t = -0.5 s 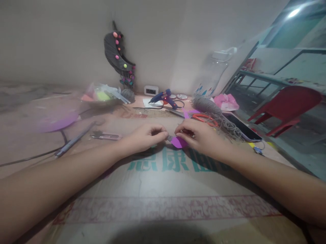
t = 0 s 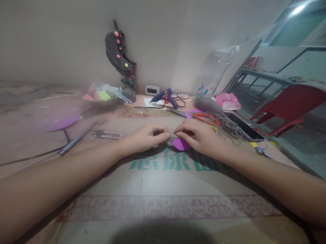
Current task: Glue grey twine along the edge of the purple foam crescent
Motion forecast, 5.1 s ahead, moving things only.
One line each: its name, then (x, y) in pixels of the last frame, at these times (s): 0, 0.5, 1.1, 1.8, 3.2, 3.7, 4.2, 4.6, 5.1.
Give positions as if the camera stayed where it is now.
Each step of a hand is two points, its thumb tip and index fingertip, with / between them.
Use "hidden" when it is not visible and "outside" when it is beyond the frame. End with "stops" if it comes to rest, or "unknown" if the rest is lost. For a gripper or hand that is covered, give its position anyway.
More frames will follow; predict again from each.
purple foam crescent: (182, 144) (182, 142) (182, 143) (181, 144) (200, 139) (202, 140) (201, 135) (201, 123) (179, 158)
grey twine strand: (172, 139) (172, 132) (173, 134) (171, 135) (170, 132) (170, 133) (170, 131) (168, 122) (171, 122)
left hand: (169, 136)/(164, 144) (169, 130)/(172, 123) (169, 136)/(174, 132) (170, 129)/(167, 136) (169, 127)/(166, 135) (169, 128)/(167, 134) (169, 125)/(166, 132) (164, 118)/(164, 122) (165, 120)/(168, 120)
right hand: (178, 133)/(176, 136) (179, 135)/(180, 141) (179, 135)/(181, 140) (178, 137)/(179, 142) (178, 127)/(172, 122) (174, 132)/(177, 136) (179, 126)/(179, 126) (183, 128)/(176, 140) (181, 130)/(184, 140)

